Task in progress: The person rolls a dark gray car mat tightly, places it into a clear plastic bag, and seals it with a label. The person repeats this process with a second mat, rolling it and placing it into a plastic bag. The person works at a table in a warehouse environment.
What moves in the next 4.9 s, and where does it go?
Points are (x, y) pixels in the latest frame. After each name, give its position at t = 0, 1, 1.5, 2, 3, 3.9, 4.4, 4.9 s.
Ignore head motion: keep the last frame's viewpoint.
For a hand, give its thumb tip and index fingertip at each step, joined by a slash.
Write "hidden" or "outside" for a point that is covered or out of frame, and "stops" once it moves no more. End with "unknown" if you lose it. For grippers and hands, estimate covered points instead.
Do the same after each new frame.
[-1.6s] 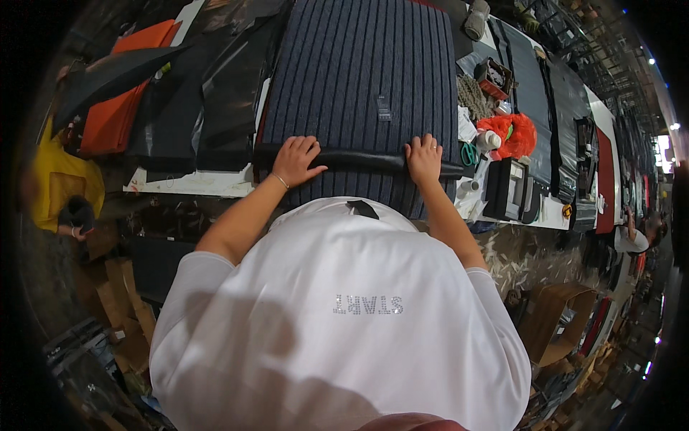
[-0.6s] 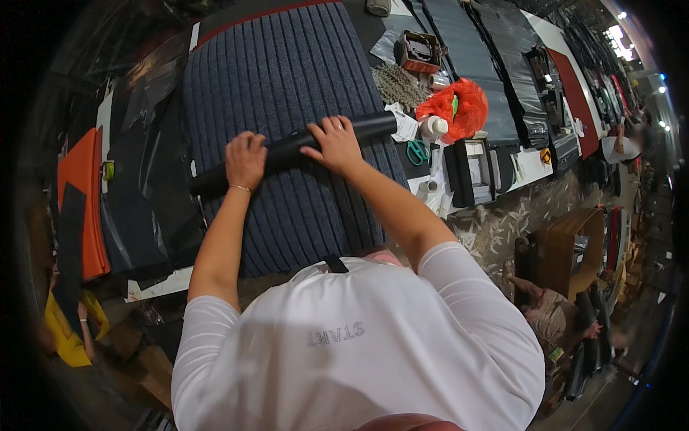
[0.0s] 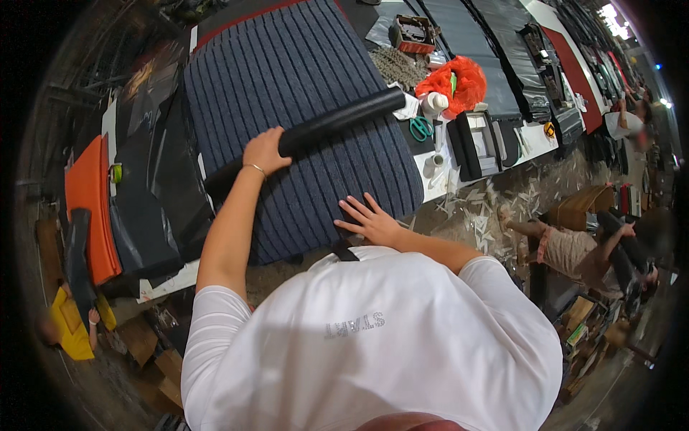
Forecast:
dark gray ribbed car mat: (307, 131) (323, 202) (319, 205) (318, 193) (310, 171) (313, 199) (292, 148) (277, 89)
dark gray ribbed car mat: (318, 194) (318, 194) (336, 233) (332, 198) (311, 176) (318, 202) (296, 149) (283, 93)
left hand: (287, 158)/(282, 135) (314, 228)/(307, 202) (314, 230)/(308, 195) (306, 199)/(302, 187) (258, 210)/(251, 185) (296, 231)/(280, 193) (284, 157)/(266, 139) (271, 76)/(265, 75)
right hand: (361, 241)/(336, 221) (373, 228)/(355, 219) (370, 216)/(366, 210) (364, 186)/(360, 178) (356, 181)/(355, 145) (348, 204)/(351, 170) (321, 163)/(309, 136) (283, 64)/(288, 58)

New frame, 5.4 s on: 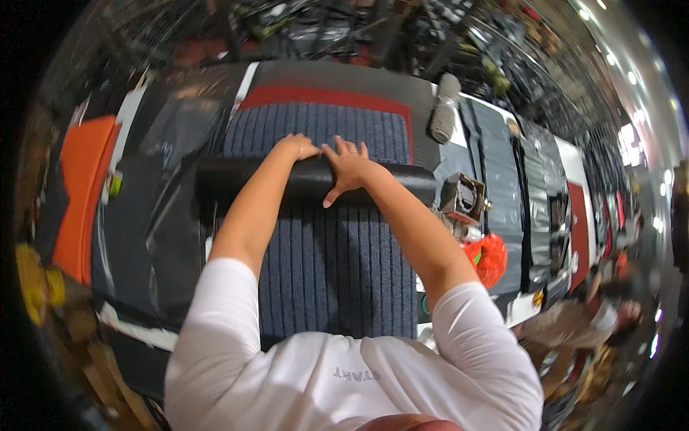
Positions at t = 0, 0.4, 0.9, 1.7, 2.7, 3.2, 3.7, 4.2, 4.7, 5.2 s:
dark gray ribbed car mat: (318, 181) (311, 198) (325, 332) (500, 362) (489, 338) (502, 340) (506, 352) (504, 369) (498, 361) (484, 296)
dark gray ribbed car mat: (318, 181) (315, 201) (331, 344) (506, 365) (495, 340) (507, 342) (513, 355) (512, 375) (504, 366) (485, 298)
gray plastic mailing bag: (497, 178) (497, 178) (497, 178) (497, 178) (488, 199) (496, 197) (509, 212) (518, 236) (492, 232) (507, 102)
left hand: (320, 154)/(308, 146) (309, 199)/(298, 180) (312, 315)/(313, 295) (511, 291)/(512, 285) (494, 265)/(494, 262) (491, 274)/(489, 260) (512, 292)/(503, 282) (531, 298)/(531, 299) (484, 299)/(478, 293) (492, 185)/(485, 178)
right hand: (329, 209)/(326, 143) (323, 224)/(312, 176) (327, 362)/(333, 331) (489, 402)/(502, 389) (499, 358)/(502, 346) (520, 344)/(503, 347) (525, 353)/(506, 355) (531, 365)/(511, 358) (521, 357)/(501, 353) (510, 304)/(492, 280)

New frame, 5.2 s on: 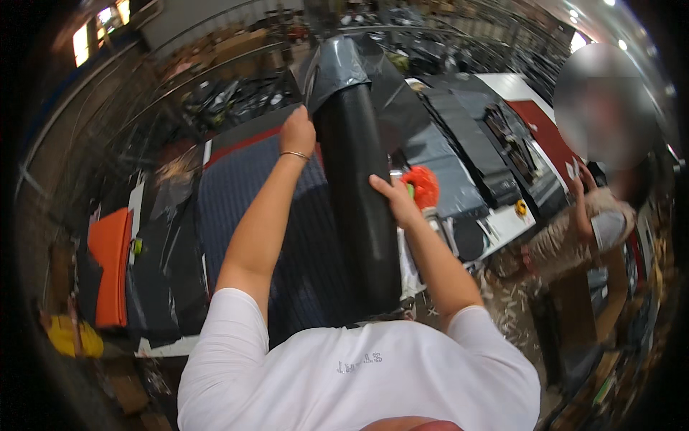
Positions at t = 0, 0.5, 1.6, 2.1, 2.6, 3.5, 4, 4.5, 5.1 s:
dark gray ribbed car mat: (358, 189) (286, 268) (315, 334) hidden hidden hidden hidden hidden hidden
dark gray ribbed car mat: (358, 189) (282, 266) hidden hidden hidden hidden hidden hidden hidden
gray plastic mailing bag: (350, 70) (293, 187) (261, 243) (257, 244) (259, 267) (241, 297) (249, 299) (224, 298) (249, 261)
left hand: (305, 116)/(305, 117) (255, 233)/(257, 233) (289, 339)/(288, 334) (284, 331)/(285, 330) (282, 341)/(283, 348) (289, 353)/(290, 353) (268, 342)/(270, 327) (246, 347)/(255, 336) (251, 287)/(238, 273)
right hand: (374, 177)/(368, 177) (284, 258)/(303, 258) (337, 318)/(337, 314) (335, 301)/(337, 298) (338, 319)/(341, 319) (311, 341)/(313, 339) (390, 312)/(372, 296) (328, 329)/(312, 322) (324, 260)/(330, 263)

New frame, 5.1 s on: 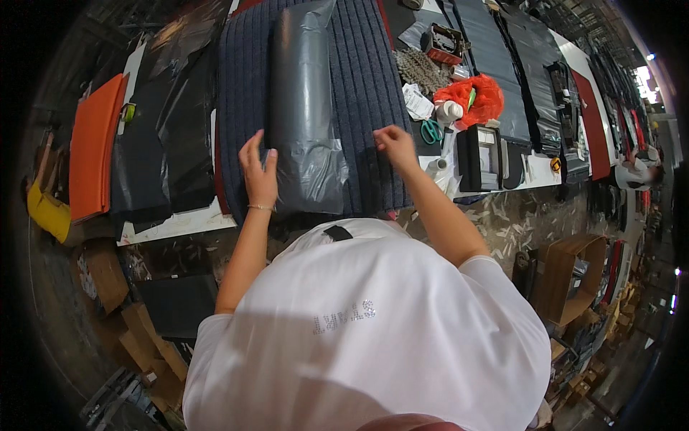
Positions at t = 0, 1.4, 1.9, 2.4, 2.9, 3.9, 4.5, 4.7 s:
gray plastic mailing bag: (305, 113) (218, 200) (218, 200) (218, 200) (218, 200) (274, 114) (616, 166) hidden
white shipping label: (417, 102) (326, 132) (301, 138) (315, 162) (292, 163) (291, 141) (395, 113) (502, 156)
left hand: (278, 150)/(264, 132) (312, 154)/(330, 133) (314, 190)/(294, 157) (322, 194)/(319, 180) (252, 156)/(256, 152) (283, 97)/(292, 106) (380, 61)/(404, 57) (518, 49)/(542, 73)
right hand: (372, 133)/(376, 138) (347, 170)/(330, 161) (344, 187)/(347, 185) (341, 185)/(344, 187) (387, 198)/(395, 195) (326, 211)/(335, 176) (439, 248)/(503, 239) (505, 256)/(558, 274)

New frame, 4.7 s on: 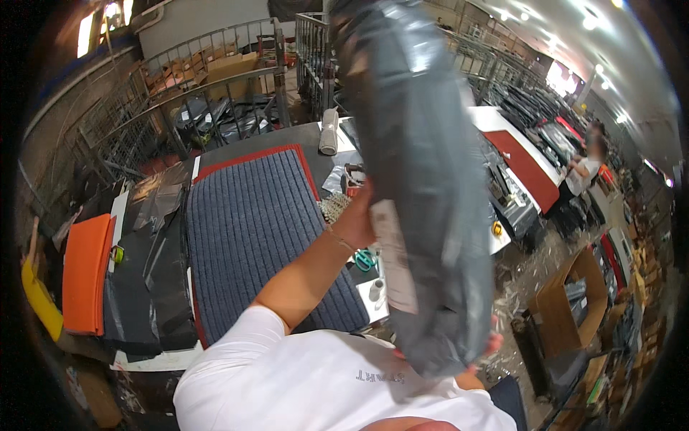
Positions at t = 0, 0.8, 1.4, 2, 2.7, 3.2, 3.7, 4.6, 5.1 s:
dark gray ribbed car mat: (264, 232) (264, 232) (264, 232) (296, 248) (306, 242) (235, 258) (215, 285) (218, 272) (217, 269)
small clear packet: hidden hidden hidden hidden (324, 251) (274, 258) stops
left hand: (364, 173)/(399, 176) (310, 346)/(303, 309) (295, 355)/(298, 328) (273, 332)/(271, 334) (278, 334)/(274, 337) (236, 317)/(243, 302) (255, 347)/(250, 329) (255, 325)/(245, 314) (249, 306)/(245, 296)
right hand: (419, 330)/(469, 320) (321, 164)/(304, 155) (413, 274)/(412, 271) (424, 271)/(424, 270) (345, 284)/(334, 264) (310, 272)/(309, 267) (325, 321)/(321, 305) (314, 284)/(321, 276) (304, 283)/(311, 277)

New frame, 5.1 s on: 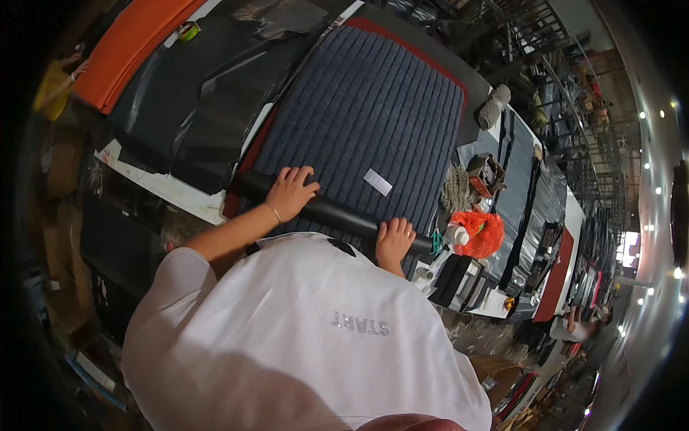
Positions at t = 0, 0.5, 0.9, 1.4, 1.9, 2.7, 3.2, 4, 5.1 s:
dark gray ribbed car mat: (350, 178) (355, 173) (367, 143) (373, 133) (338, 212) (343, 209) (343, 214) (336, 197) (330, 218)
dark gray ribbed car mat: (328, 230) (328, 230) (328, 230) (328, 230) (328, 230) (328, 230) (340, 225) (342, 216) (325, 217)
left hand: (314, 200)/(318, 188) (350, 156)/(350, 144) (375, 125)/(371, 109) (365, 137)/(367, 112) (317, 226)/(332, 196) (314, 222)/(330, 195) (313, 232)/(328, 206) (297, 237)/(315, 221) (285, 233)/(297, 200)
right hand: (382, 223)/(390, 223) (384, 180)/(394, 181) (393, 141)/(403, 130) (386, 150)/(393, 122) (353, 235)/(359, 206) (347, 273)/(336, 259) (384, 254)/(387, 249) (386, 234)/(393, 228) (371, 260)/(386, 241)

